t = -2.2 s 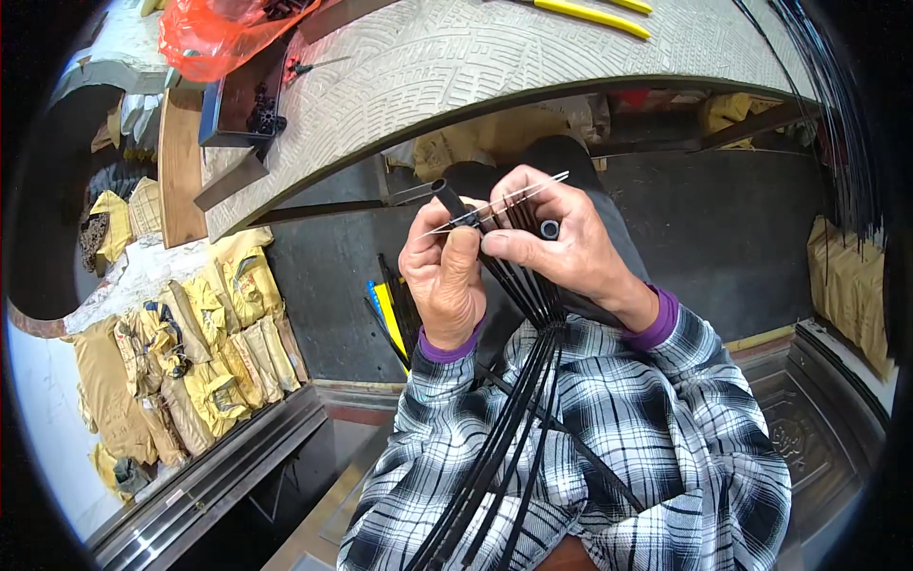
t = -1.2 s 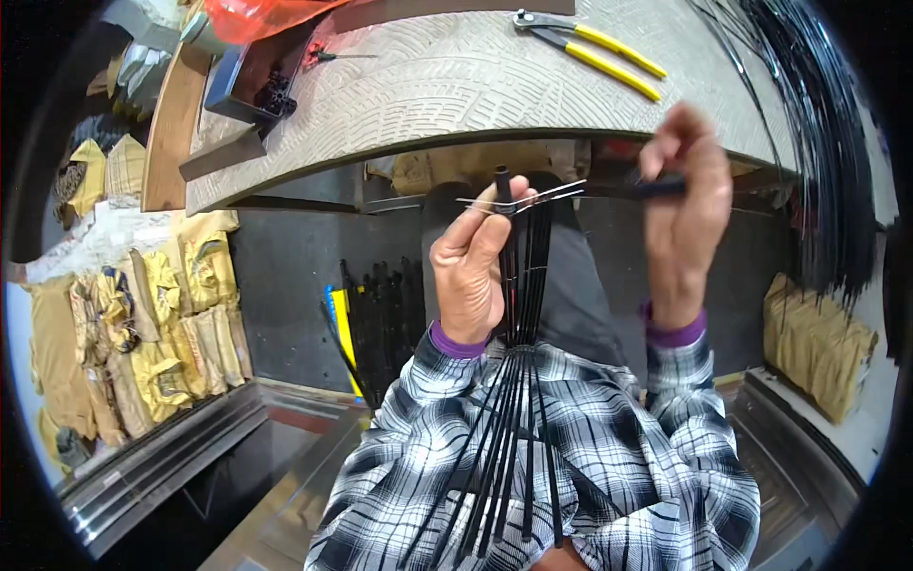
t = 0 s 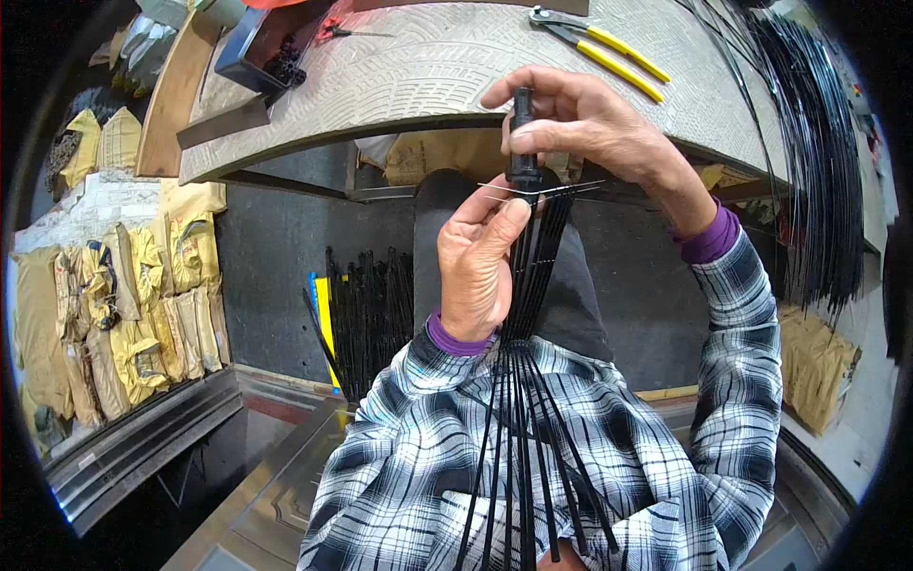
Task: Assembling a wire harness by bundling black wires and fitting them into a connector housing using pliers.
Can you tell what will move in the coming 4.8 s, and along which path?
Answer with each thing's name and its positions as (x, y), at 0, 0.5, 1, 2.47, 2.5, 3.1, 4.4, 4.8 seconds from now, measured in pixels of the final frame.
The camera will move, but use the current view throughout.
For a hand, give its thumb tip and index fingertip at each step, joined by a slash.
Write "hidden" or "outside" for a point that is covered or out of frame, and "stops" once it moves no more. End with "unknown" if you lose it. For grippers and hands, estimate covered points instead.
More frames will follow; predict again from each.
bundle of black rods wired to a hub: (519, 331) (515, 329) (512, 331) (527, 330) (528, 327) (396, 200) (396, 267) (401, 271)
black plastic tube sleeve: (524, 131) (525, 132) (513, 134) (410, 172) (413, 167) (432, 128) hidden (336, 210)
left hand: (520, 207)/(518, 174) (526, 202)/(518, 167) (522, 200)/(511, 169) (429, 229)/(449, 189) (431, 230)/(452, 188) (463, 215)/(404, 154) unknown
right hand: (514, 148)/(498, 112) (532, 151)/(498, 98) (521, 156)/(490, 102) (470, 234)/(458, 234) (472, 234)/(457, 235) (456, 205)/(472, 196) (404, 249)/(415, 232) (406, 249)/(413, 233)

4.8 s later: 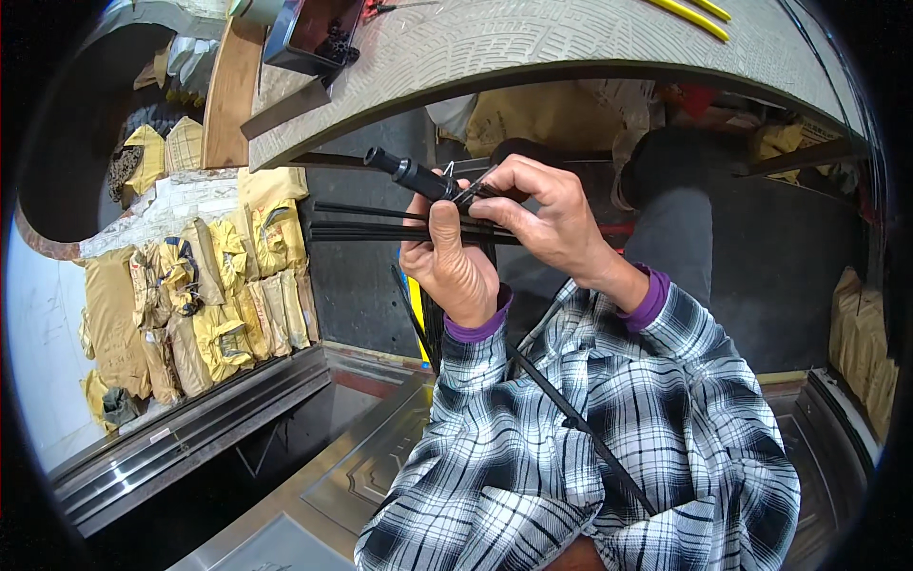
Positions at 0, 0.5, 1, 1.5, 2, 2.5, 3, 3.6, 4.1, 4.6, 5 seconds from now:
bundle of black rods wired to a hub: (478, 231) (492, 237) (486, 234) (492, 240) (498, 246) (485, 241) (492, 243) (490, 243) (484, 246) (483, 247) (427, 220)
black plastic tube sleeve: (404, 171) (423, 173) (417, 178) (423, 179) (431, 190) (411, 198) (417, 194) (416, 209) (411, 209) (399, 213) (328, 183)
left hand: (443, 205)/(431, 179) (449, 205)/(453, 176) (455, 213)/(453, 186) (461, 222)/(451, 191) (471, 224)/(455, 195) (460, 225)/(442, 191) (454, 227)/(447, 193) (442, 243)/(459, 197) (435, 243)/(455, 194) (418, 242)/(452, 196) (335, 211)/(377, 163)
right hand: (483, 207)/(488, 191) (489, 210)/(494, 202) (481, 217)/(494, 192) (486, 226)/(499, 205) (491, 230)/(506, 213) (493, 234)/(498, 219) (491, 225)/(491, 209) (490, 233)/(493, 216) (485, 234)/(494, 210) (477, 231)/(486, 207) (417, 201)/(417, 185)

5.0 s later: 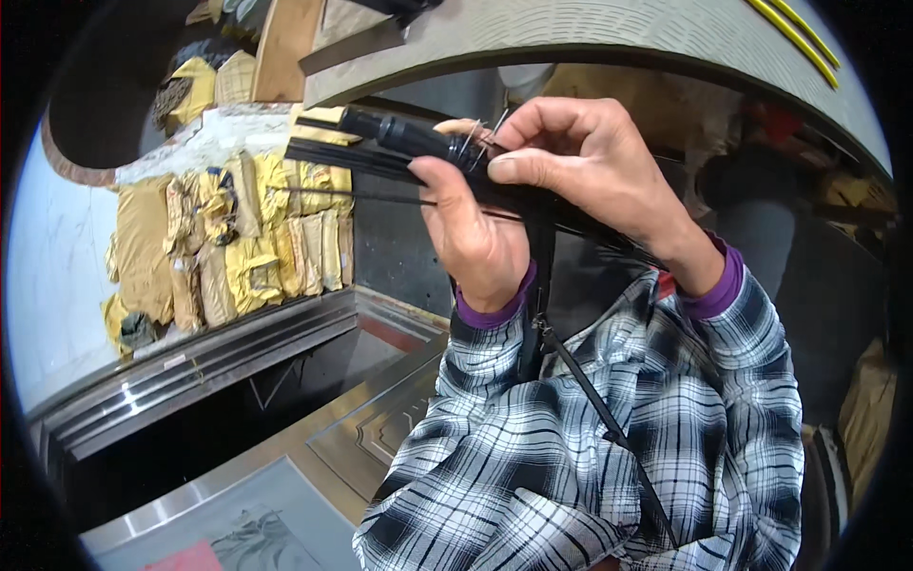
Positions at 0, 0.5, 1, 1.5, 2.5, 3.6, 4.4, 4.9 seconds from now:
bundle of black rods wired to a hub: (506, 197) (484, 196) (488, 216) (491, 228) (516, 236) (621, 164) (643, 295) (583, 301)
black plastic tube sleeve: (392, 133) (382, 139) (392, 160) (388, 169) (429, 202) (650, 131) (665, 269) (611, 278)
yellow-handled pliers: (792, 29) (792, 29) (792, 29) (792, 29) (792, 29) (792, 29) (759, 135) (761, 262)
left hand: (397, 169)/(455, 118) (387, 173)/(442, 128) (405, 209)/(477, 147) (401, 215)/(465, 159) (447, 241)/(508, 183) (675, 163)/(666, 120) (688, 252)/(667, 232) (654, 288)/(637, 281)
right hand: (498, 171)/(499, 153) (477, 175)/(491, 159) (498, 207)/(513, 187) (494, 215)/(506, 192) (520, 229)/(539, 180) (759, 39)/(770, 13) (709, 249)/(711, 220) (736, 296)/(728, 250)

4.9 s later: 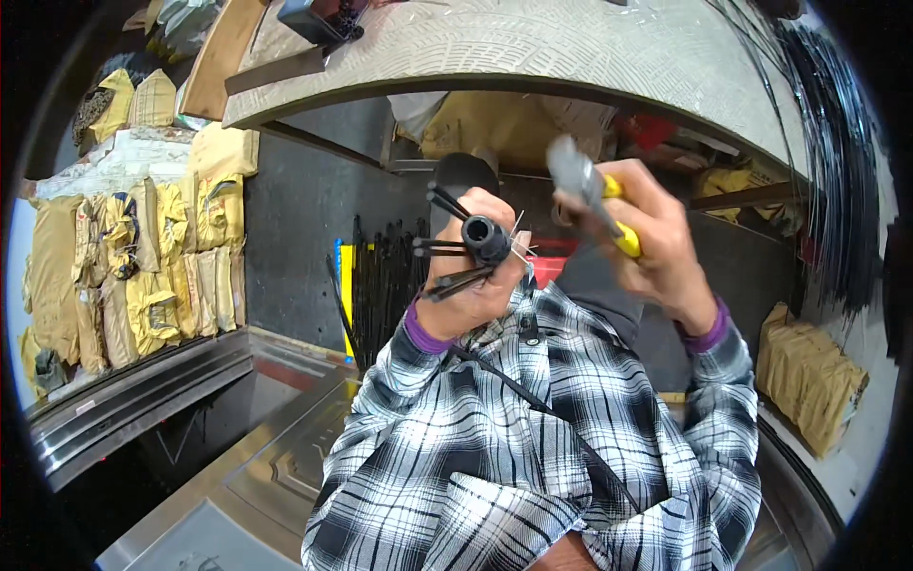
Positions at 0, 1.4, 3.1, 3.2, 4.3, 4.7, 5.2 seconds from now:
bundle of black rods wired to a hub: (464, 257) (494, 302) (476, 239) (475, 238) (412, 254) (422, 248) (397, 244)
black plastic tube sleeve: (484, 236) (547, 313) (501, 219) (504, 218) (420, 228) (434, 218) (378, 221)
yellow-handled pliers: (599, 200) (633, 297) (573, 234) (573, 235) (491, 182) (494, 144) (526, 185)
left hand: (520, 241)/(504, 233) (533, 337)/(565, 243) (548, 272)/(527, 203) (548, 271)/(527, 203) (482, 228)/(447, 168) (498, 223)/(457, 159) (464, 224)/(426, 157)
right hand: (588, 234)/(571, 197) (661, 347)/(647, 299) (599, 260)/(586, 226) (591, 260)/(581, 226) (502, 230)/(513, 207) (493, 211)/(509, 192) (565, 177)/(539, 138)

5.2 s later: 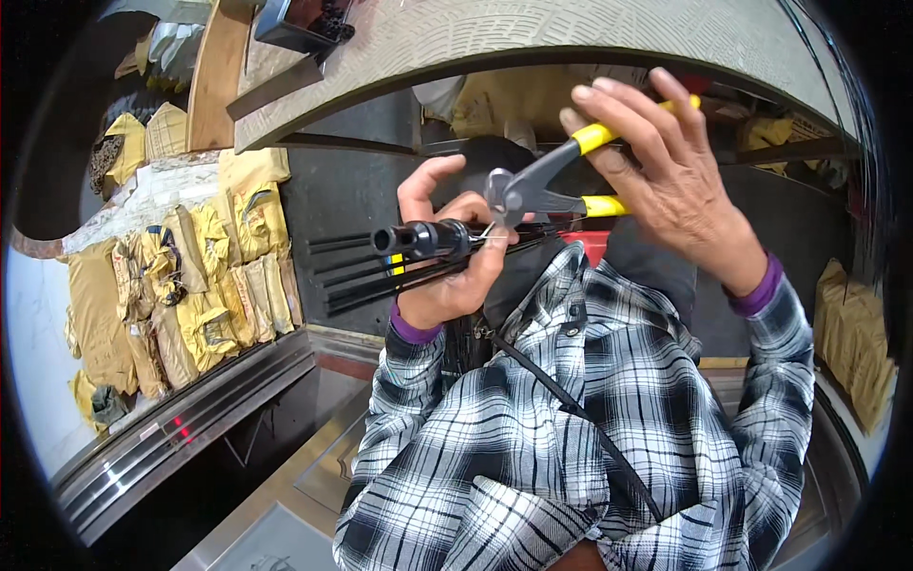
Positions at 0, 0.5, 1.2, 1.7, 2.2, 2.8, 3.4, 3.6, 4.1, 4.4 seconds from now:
bundle of black rods wired to a hub: (435, 263) (430, 261) (434, 257) (440, 264) (434, 243) (427, 256) (441, 229) (442, 229) (441, 236) (441, 221)
black plastic tube sleeve: (411, 240) (408, 234) (429, 221) (456, 234) (453, 212) (453, 230) (460, 186) (457, 189) (472, 188) (466, 169)
yellow-handled pliers: (571, 178) (580, 184) (569, 206) (582, 246) (579, 228) (586, 249) (578, 189) stops
left hand: (507, 231)/(453, 160) (503, 219)/(471, 169) (524, 226)/(467, 154) (531, 283)/(529, 206) (517, 260)/(525, 195) (514, 292)/(536, 199) (515, 214)/(512, 174) (519, 221)/(518, 176) (463, 222)/(523, 173) (469, 207)/(514, 161)
right hand: (613, 163)/(578, 123) (605, 152)/(571, 127) (616, 204)/(596, 177) (631, 302)/(605, 208) (651, 283)/(621, 202) (679, 286)/(602, 214) (656, 192)/(620, 158) (657, 199)/(617, 159) (636, 195)/(608, 167) (624, 213)/(596, 183)

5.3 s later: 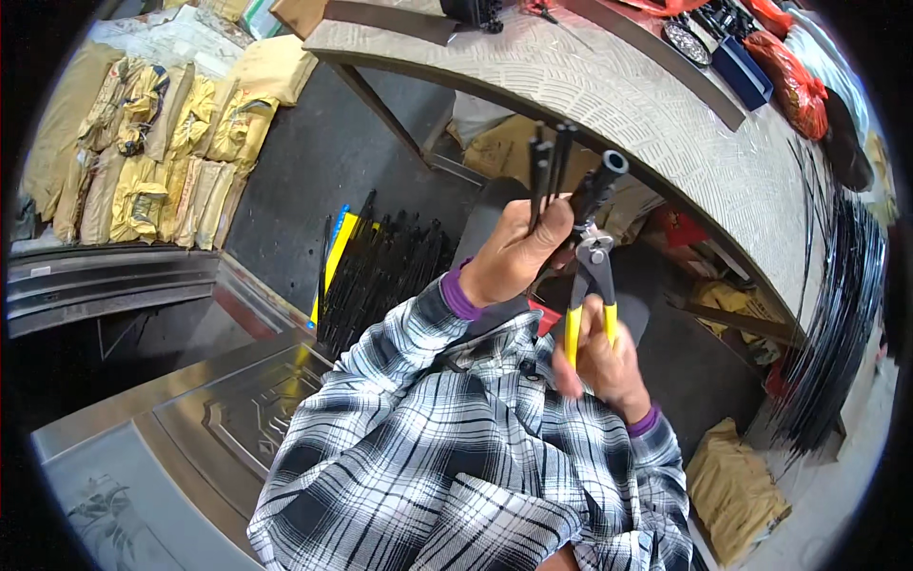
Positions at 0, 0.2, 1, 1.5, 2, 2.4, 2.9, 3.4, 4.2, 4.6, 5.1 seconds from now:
bundle of black rods wired to a hub: (549, 186) (524, 196) (514, 172) (516, 227) (503, 205) (554, 233) (559, 307) (503, 251) (492, 250) (490, 243) (485, 258)
black plastic tube sleeve: (599, 181) (574, 182) (516, 164) (544, 211) (532, 185) (605, 206) (615, 268) (544, 212) (536, 214) (529, 210) (531, 235)
yellow-handled pliers: (592, 293) (610, 276) (622, 215) (695, 31) (720, 34) (694, 177) (707, 269) (641, 298) (620, 264) (598, 268) (620, 296)
left hand: (560, 209)/(586, 240) (550, 215)/(585, 222) (517, 181)/(555, 188) (540, 216)/(568, 213) (528, 190)/(560, 182) (595, 238)/(611, 230) (615, 310)/(615, 270) (538, 252)/(580, 238) (532, 256)/(568, 230) (530, 248)/(557, 221) (520, 270)/(558, 256)
right hand: (603, 338)/(577, 330) (606, 321)/(612, 297) (624, 247)/(639, 240) (692, 51)/(700, 50) (694, 57)/(701, 65) (632, 229)/(618, 229) (617, 289)/(619, 282) (656, 315)/(659, 294) (673, 284)/(660, 230) (643, 296)/(629, 265) (655, 341)/(643, 324)

